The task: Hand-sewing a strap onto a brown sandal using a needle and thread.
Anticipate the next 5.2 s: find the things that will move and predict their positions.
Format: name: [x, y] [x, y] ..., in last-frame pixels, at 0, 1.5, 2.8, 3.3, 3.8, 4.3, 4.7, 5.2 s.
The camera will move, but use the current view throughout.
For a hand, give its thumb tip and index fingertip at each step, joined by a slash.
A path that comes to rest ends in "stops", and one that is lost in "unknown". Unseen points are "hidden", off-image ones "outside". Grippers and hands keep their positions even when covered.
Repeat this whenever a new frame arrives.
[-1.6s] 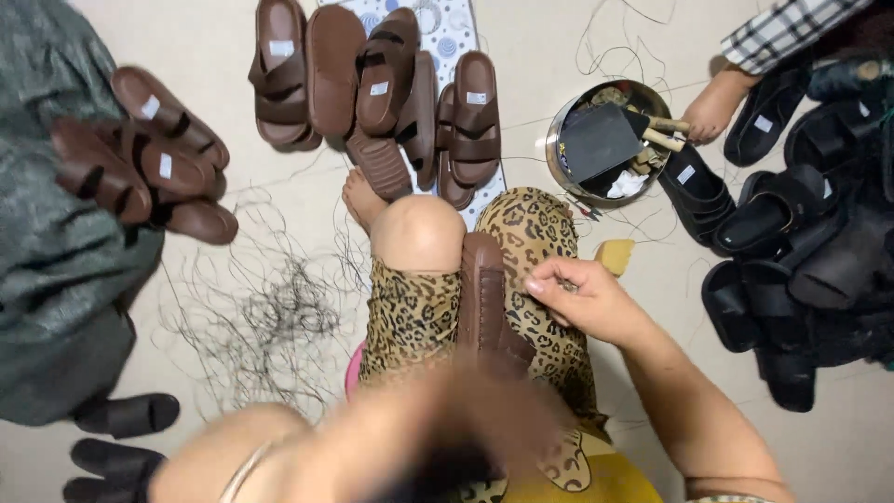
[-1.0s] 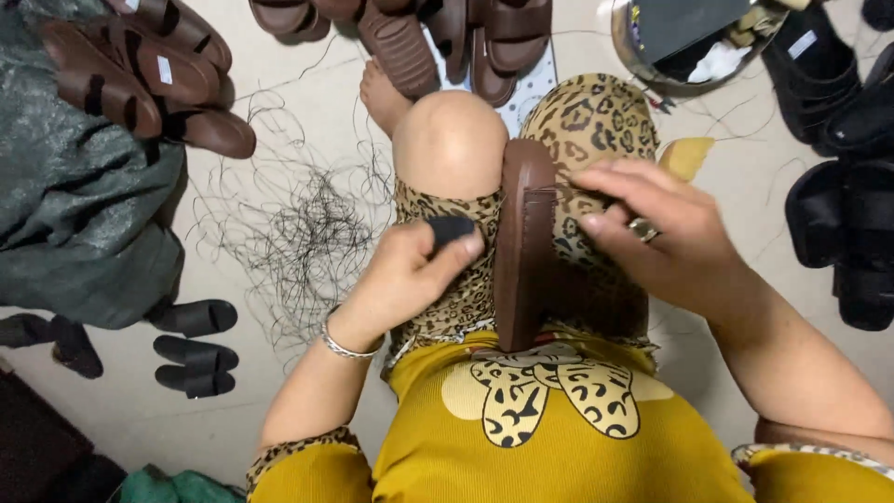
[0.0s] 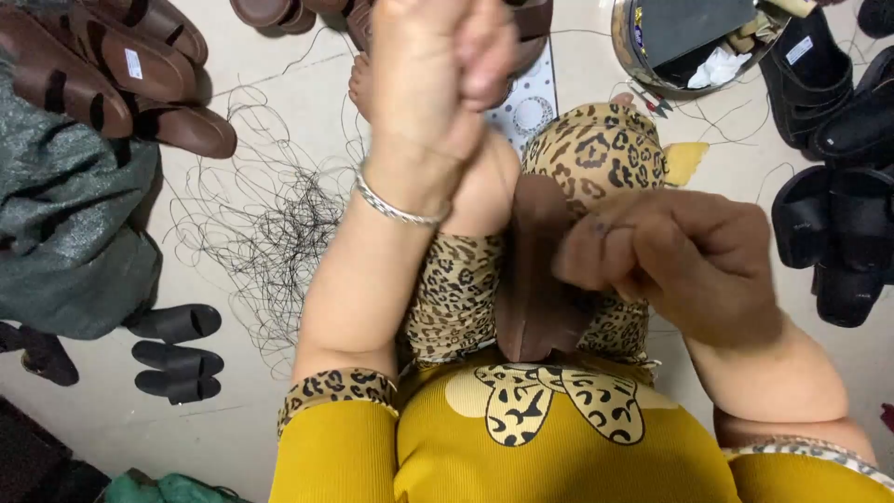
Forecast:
brown sandal with stitched edge: [539, 268] [533, 292] [534, 295] [540, 292] [540, 278] [543, 288] [552, 284] [548, 294]
wooden-handled sewing awl: hidden [601, 242] hidden [600, 247] [605, 241] [596, 249] [590, 250] [646, 275]
dark sewing thread strand: hidden hidden [494, 214] [502, 225] [508, 235] [514, 244] [510, 243] [505, 242]
left hand: outside/[446, 29] [559, 294]/[535, 189] [461, 255]/[466, 223] [542, 295]/[536, 198] [556, 280]/[542, 187] [485, 267]/[487, 241] [533, 269]/[522, 246] [467, 252]/[440, 205]
right hand: [655, 221]/[618, 265] [616, 262]/[582, 241] unknown

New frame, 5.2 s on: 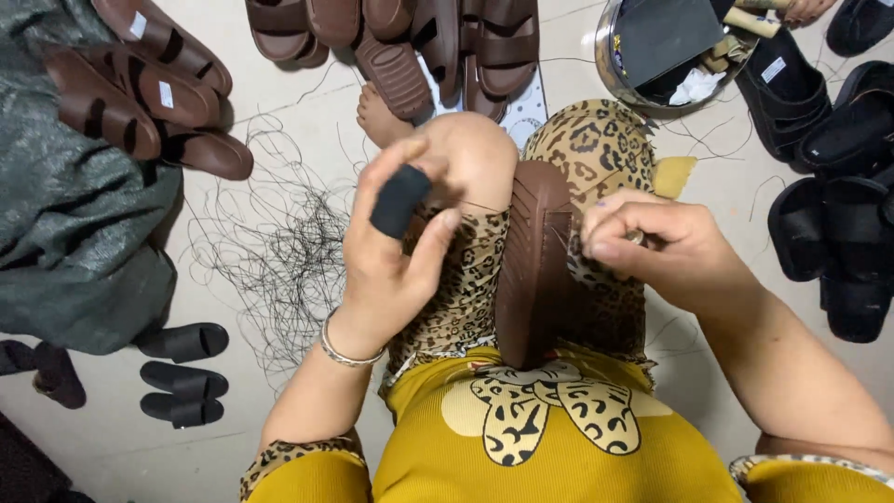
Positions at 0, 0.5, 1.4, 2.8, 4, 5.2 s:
wooden-handled sewing awl: [622, 239] [625, 237] [632, 233] [683, 195] [631, 168] [641, 235]
red-handled thread snips: hidden [641, 117] [641, 117] [641, 117] [650, 143] [605, 211]
dark sewing thread strand: [489, 207] [567, 218] [556, 210] [430, 201] [474, 205] [516, 217]
left hand: [454, 212]/[427, 164] [546, 238]/[548, 201] [506, 172]/[529, 158] [326, 167]/[322, 153] [426, 195]/[411, 185] [455, 204]/[466, 210]
right hand: [601, 251]/[608, 263] [605, 213]/[590, 216] [589, 235]/[576, 186] [678, 154]/[676, 148] [645, 152]/[662, 141] [592, 222]/[598, 187]

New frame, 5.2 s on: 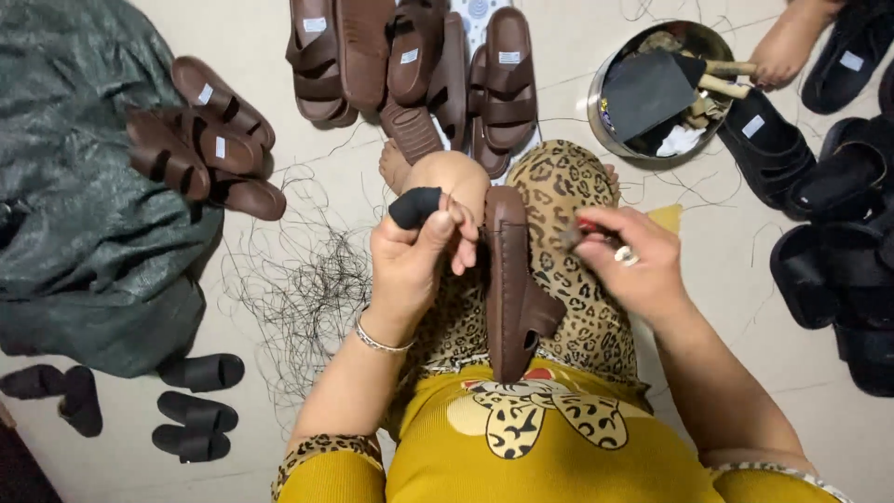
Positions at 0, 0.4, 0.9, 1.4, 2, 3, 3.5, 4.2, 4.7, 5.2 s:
brown sandal with stitched edge: [514, 284] [514, 284] [514, 284] [515, 283] [517, 282] [515, 282] [436, 205] [508, 199] stops
wooden-handled sewing awl: [620, 251] [611, 244] [599, 235] [593, 242] [594, 236] [633, 226] [645, 253] [616, 267] [570, 290] [577, 295]
red-handled thread snips: [587, 229] [536, 228] [560, 213] [557, 215] [560, 210] [633, 176] [645, 198] stops
left hand: [449, 210]/[459, 218] [487, 213]/[492, 219] [481, 266]/[482, 286] [490, 243]/[466, 265] [485, 242]/[466, 262] [512, 199]/[485, 217] [414, 203]/[374, 159] [502, 332]/[476, 246] [517, 324]/[497, 238] [536, 319]/[496, 233]
right hand: [577, 241]/[580, 210] [529, 240]/[538, 218] [555, 226]/[565, 201] [551, 225]/[564, 201] [553, 220]/[564, 195] [639, 161]/[621, 181] [642, 212]/[648, 209] [596, 301]/[568, 266] [588, 316]/[542, 290] [571, 301]/[570, 304]

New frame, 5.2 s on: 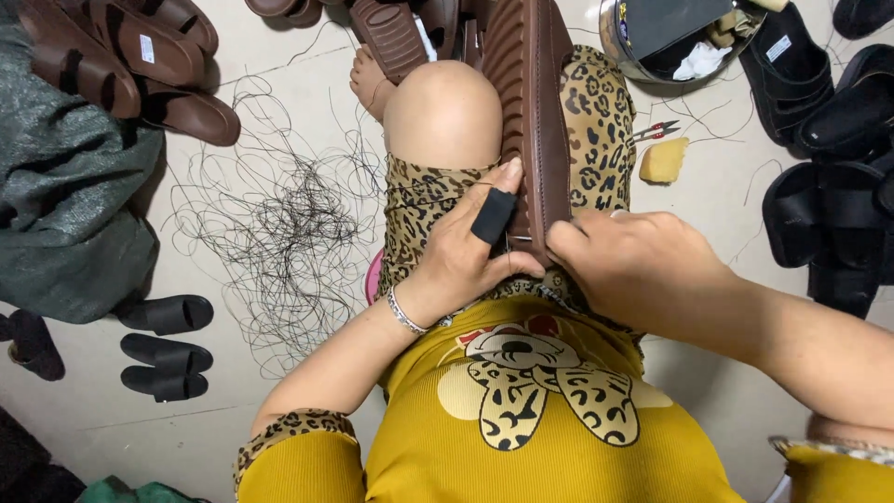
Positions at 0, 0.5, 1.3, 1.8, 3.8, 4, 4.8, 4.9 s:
wooden-handled sewing awl: [610, 257] [633, 271] [572, 251] [595, 228] hidden hidden [597, 241] [594, 243]
dark sewing thread strand: hidden hidden [473, 279] hidden [342, 217] [347, 207] hidden hidden
left hand: [550, 278]/[513, 179] [525, 435]/[536, 412] [414, 329]/[428, 345] [519, 275]/[504, 297] [139, 189]/[137, 186] [165, 168]/[161, 194] [537, 284]/[529, 167] [542, 282]/[529, 170]
right hand: [589, 258]/[590, 261] [535, 314]/[501, 275] [551, 239]/[533, 222] [578, 251]/[569, 230] unknown

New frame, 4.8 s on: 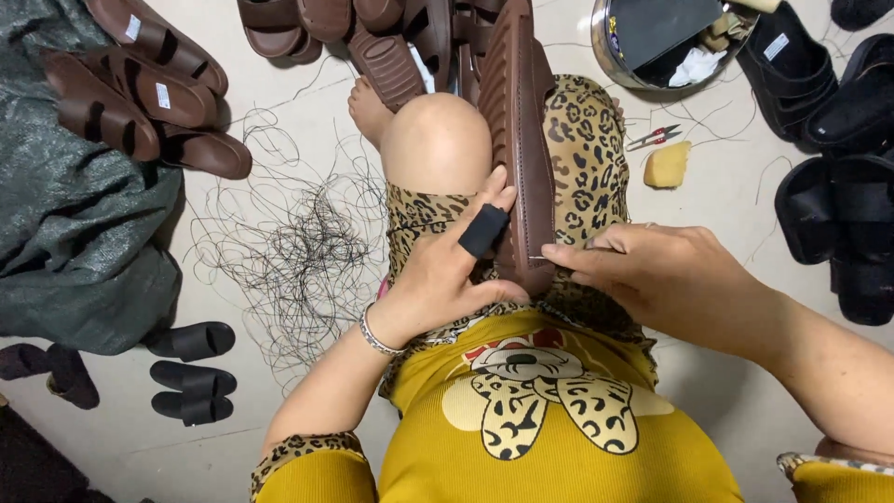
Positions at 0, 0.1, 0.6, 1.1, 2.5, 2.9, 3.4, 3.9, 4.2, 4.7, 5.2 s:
wooden-handled sewing awl: [587, 254] [585, 255] [569, 256] [552, 257] [694, 248] [646, 279] [611, 288] [615, 273] [616, 267] hidden hidden
dark sewing thread strand: hidden hidden hidden [496, 250] [545, 265] [541, 269] [532, 290] [534, 261] [537, 261] [430, 195] [521, 255]
left hand: [529, 300]/[511, 189] [534, 297]/[512, 191] [537, 286]/[498, 182] [489, 264]/[499, 255] [516, 409]/[494, 407] [508, 441]/[487, 429] [509, 424]/[500, 418] [476, 318]/[431, 336] [447, 221]/[477, 234] [307, 113]/[330, 102] [323, 159]/[304, 142]
right hand: [597, 281]/[554, 253] [613, 286]/[559, 251] [551, 248]/[564, 256] [554, 268]/[550, 245] [640, 274]/[639, 290] [604, 291]/[602, 303] [574, 295]/[553, 295] outside [582, 279]/[575, 217] [621, 261]/[569, 295] [651, 197]/[626, 174]

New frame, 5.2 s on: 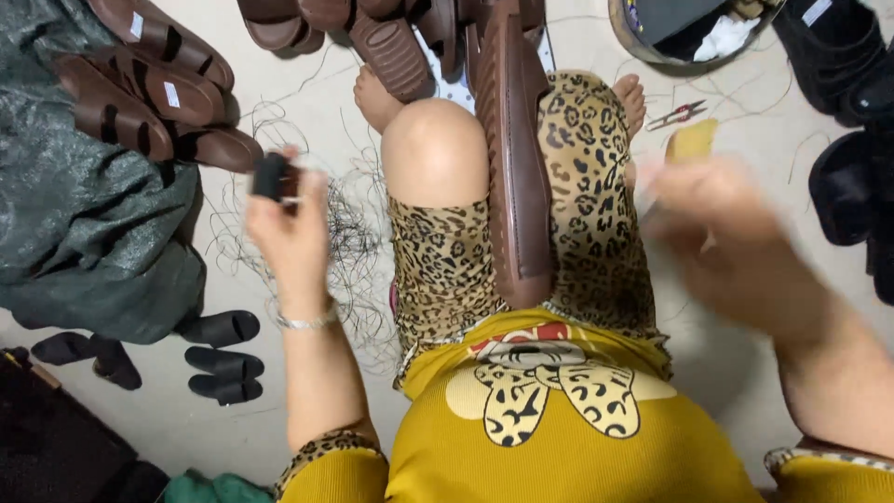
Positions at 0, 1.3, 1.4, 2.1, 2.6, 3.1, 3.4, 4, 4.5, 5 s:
brown sandal with stitched edge: [515, 154] [515, 154] [515, 154] [515, 154] [515, 154] [514, 161] [507, 161] [519, 181] stops
wooden-handled sewing awl: hidden [571, 258] [559, 265] [575, 267] [737, 259] [668, 249] [633, 244] [676, 275] hidden hidden
dark sewing thread strand: [524, 275] [501, 267] [499, 266] [495, 251] [543, 263] [567, 277] [571, 239] [536, 306] [436, 245] hidden
left hand: [326, 181]/[306, 165] [471, 310]/[484, 307] [493, 282]/[504, 278] [476, 267]/[473, 233] [471, 271]/[466, 234] [561, 313]/[496, 197] [560, 295]/[488, 197] [474, 325]/[497, 337] [285, 146]/[309, 138] [339, 207]/[326, 182]
right hand: [657, 218]/[631, 193] [564, 272]/[548, 241] [563, 273]/[548, 243] [545, 276]/[559, 262] [786, 148]/[750, 171] [599, 302]/[618, 312] [610, 223]/[606, 227] [672, 236]/[686, 189] [585, 324]/[567, 358] [676, 239]/[661, 203]

